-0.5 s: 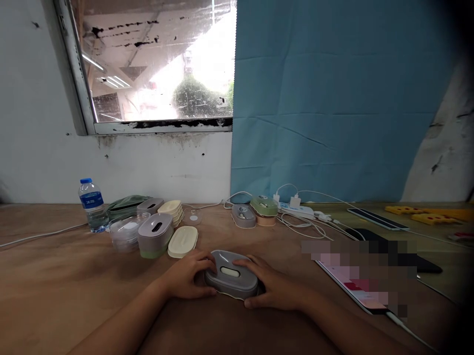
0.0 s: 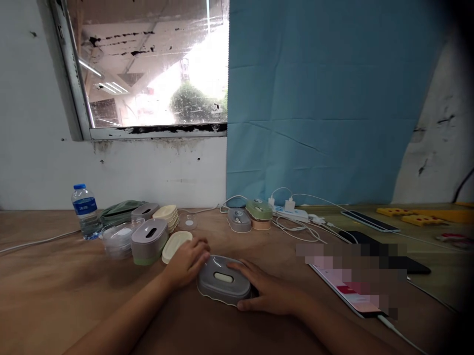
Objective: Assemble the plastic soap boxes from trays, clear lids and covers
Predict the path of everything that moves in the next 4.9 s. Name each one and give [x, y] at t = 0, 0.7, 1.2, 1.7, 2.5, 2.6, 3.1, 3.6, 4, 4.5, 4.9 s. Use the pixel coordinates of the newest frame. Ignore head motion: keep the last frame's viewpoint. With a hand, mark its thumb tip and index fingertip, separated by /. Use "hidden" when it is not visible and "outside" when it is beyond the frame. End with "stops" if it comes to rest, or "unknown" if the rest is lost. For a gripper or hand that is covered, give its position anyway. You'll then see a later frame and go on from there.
clear lid with round sticker: [190, 222] [203, 211] [215, 236] [231, 260] [223, 271] [223, 270] [223, 269] [223, 274] stops
left hand: [208, 254]/[212, 251] [199, 209]/[197, 206] [192, 246]/[184, 246] [220, 307]/[223, 302] [208, 282]/[205, 254] [208, 281]/[205, 256] [207, 276]/[206, 254] [208, 281]/[207, 257] [208, 279]/[208, 257] [207, 284]/[206, 259] [208, 285]/[207, 260]
right hand: [244, 314]/[229, 265] [249, 311]/[231, 255] [235, 291]/[232, 248] [235, 303]/[241, 239] [241, 297]/[234, 255] [240, 296]/[233, 257] [238, 294]/[233, 259] [241, 301]/[236, 263] [240, 298]/[234, 262] [246, 316]/[233, 260] [246, 314]/[233, 262]

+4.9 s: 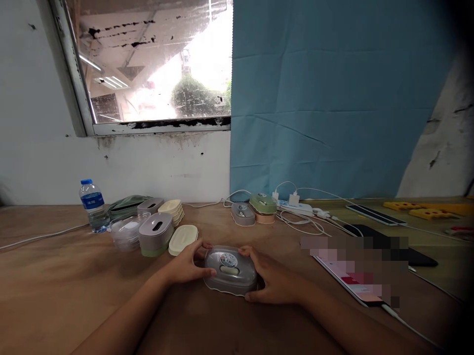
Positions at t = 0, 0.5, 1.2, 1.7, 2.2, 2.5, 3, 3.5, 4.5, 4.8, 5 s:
grey slotted soap box cover: [230, 272] [230, 253] [239, 204] [238, 204] [242, 203] stops
cream soap box tray: [227, 292] [227, 268] hidden hidden hidden hidden hidden hidden hidden hidden hidden
clear lid with round sticker: [229, 264] [230, 247] [239, 200] stops
cream soap box tray: [183, 239] [183, 239] [183, 239] [183, 239] [183, 239] [183, 239] [184, 234] [189, 232] [228, 269] stops
grey slotted soap box cover: [156, 229] [156, 229] [156, 229] [156, 229] [156, 229] [156, 229] [156, 229] [156, 229] [160, 223] [160, 223] [162, 210]
left hand: [215, 275]/[213, 252] [209, 249]/[209, 237] [187, 239]/[189, 239] [186, 239]/[188, 239] [183, 238]/[185, 238] [185, 240]/[187, 241] [188, 247]/[191, 243] [194, 246]/[197, 243] [164, 234]/[164, 223] [165, 230]/[166, 222] [173, 227]/[174, 218]
right hand: [252, 303]/[239, 254] [240, 275]/[240, 242] [237, 211]/[248, 200] [237, 208]/[251, 199] [235, 228]/[237, 226] [236, 227]/[236, 222] [233, 229]/[233, 226] [248, 277]/[240, 273] [249, 294]/[235, 255] stops

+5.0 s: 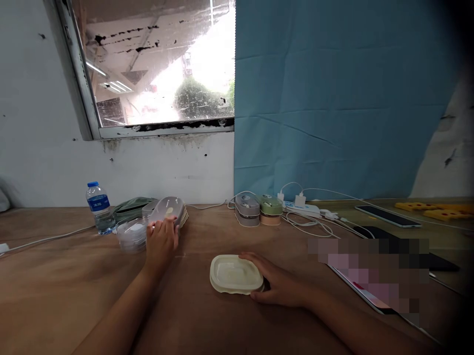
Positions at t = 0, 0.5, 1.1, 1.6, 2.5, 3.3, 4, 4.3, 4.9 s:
cream soap box tray: [236, 273] [234, 289] [231, 291] stops
grey slotted soap box cover: [167, 212] [235, 266] [232, 271] stops
clear lid with round sticker: [132, 232] [132, 232] [132, 232] [135, 224] [162, 205] [238, 252] [230, 258] [230, 261] [230, 264]
left hand: [178, 229]/[179, 220] [219, 281]/[219, 262] [208, 265]/[211, 256] [140, 229]/[141, 218] [156, 214]/[145, 215] [227, 272]/[226, 262] [211, 264]/[210, 240] [216, 280]/[215, 248] [213, 285]/[218, 247]
right hand: [256, 300]/[241, 257] [254, 298]/[245, 246] [253, 301]/[239, 254] [253, 301]/[238, 258] [253, 301]/[237, 260] [235, 294]/[254, 235] [247, 283]/[240, 250] [247, 284]/[236, 255] [254, 299]/[238, 258]

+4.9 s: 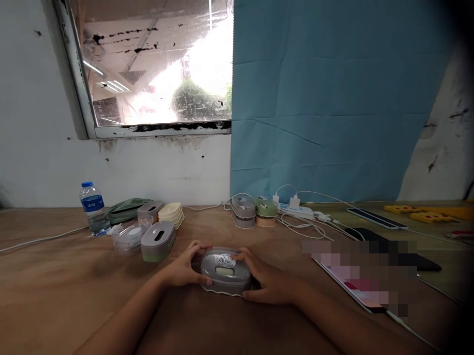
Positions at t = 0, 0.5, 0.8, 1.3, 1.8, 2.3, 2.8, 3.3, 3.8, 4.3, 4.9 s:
cream soap box tray: [224, 293] [217, 255] [217, 230] hidden hidden hidden hidden hidden hidden hidden hidden
grey slotted soap box cover: [225, 273] [221, 240] [220, 219] stops
clear lid with round sticker: [225, 265] [221, 233] [220, 213] stops
grey slotted soap box cover: [158, 238] [158, 238] [159, 233] [161, 230] [163, 218] [235, 271] [238, 265] [244, 249] [253, 247] [234, 269] [233, 276]
cream soap box tray: [170, 209] [170, 209] [170, 209] [170, 209] [170, 209] [170, 209] [175, 208] [174, 204] [239, 276] [230, 291] [232, 299]
left hand: [208, 287]/[214, 248] [187, 243]/[190, 240] [173, 237]/[176, 230] [168, 238]/[166, 237] [174, 230]/[172, 230] [227, 287]/[227, 283] [175, 212]/[177, 204] [175, 207]/[175, 205] [214, 288]/[214, 286] [207, 282]/[216, 258] [218, 307]/[222, 283]
right hand: [249, 300]/[233, 259] [229, 253]/[222, 237] [224, 229]/[218, 217] [221, 236]/[215, 222] [234, 275]/[221, 258] [253, 298]/[239, 258] [250, 292]/[241, 261] [252, 270]/[248, 247] [261, 267]/[254, 244] [249, 297]/[238, 260] [255, 309]/[237, 265]

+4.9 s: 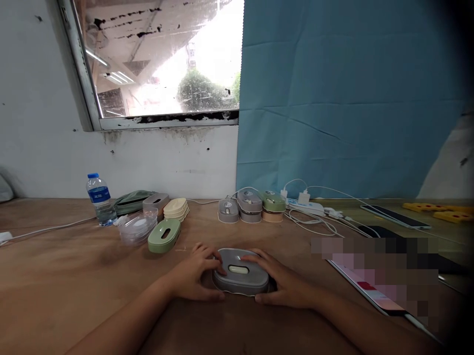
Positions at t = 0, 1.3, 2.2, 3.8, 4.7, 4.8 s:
clear lid with round sticker: [137, 227] [192, 211] [239, 256] [230, 282] [239, 265] [238, 263]
left hand: [223, 301]/[227, 276] [173, 215]/[169, 213] [238, 297]/[227, 267] [217, 259]/[230, 245] [200, 237]/[205, 245] [202, 242]/[204, 239]
right hand: [261, 304]/[243, 260] [258, 284]/[250, 243] [244, 291]/[253, 240] [255, 286]/[241, 266] [253, 299]/[247, 251] [251, 291]/[244, 250]

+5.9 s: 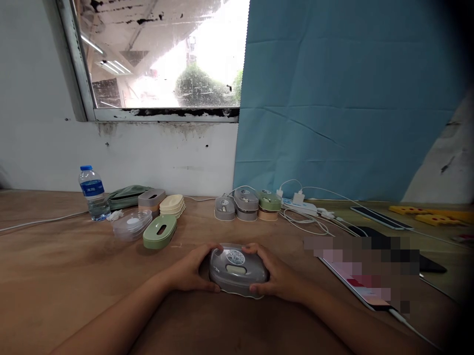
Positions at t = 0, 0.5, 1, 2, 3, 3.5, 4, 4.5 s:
grey slotted soap box cover: [237, 272] [236, 273] [223, 259] [221, 202] [226, 201] stops
cream soap box tray: [236, 294] [234, 293] [216, 276] hidden hidden hidden hidden hidden
clear lid with round sticker: [236, 263] [235, 263] [222, 250] [221, 197] [226, 196] stops
green slotted soap box cover: [160, 231] [160, 231] [160, 231] [163, 227] [204, 227] [241, 255] [250, 241] [261, 229]
cream soap box tray: [172, 202] [172, 202] [172, 202] [172, 202] [172, 202] [172, 202] [178, 201] [185, 199]
left hand: [216, 294]/[222, 249] [213, 292]/[221, 249] [191, 249]/[203, 230] [158, 220]/[161, 214] [200, 245]/[205, 244] [204, 247]/[210, 239] unknown
right hand: [251, 290]/[244, 251] [260, 303]/[244, 252] [233, 287]/[226, 251] [217, 208]/[224, 194] [218, 249]/[208, 225] [260, 277]/[245, 245] [262, 258]/[258, 235] [270, 245]/[269, 229]

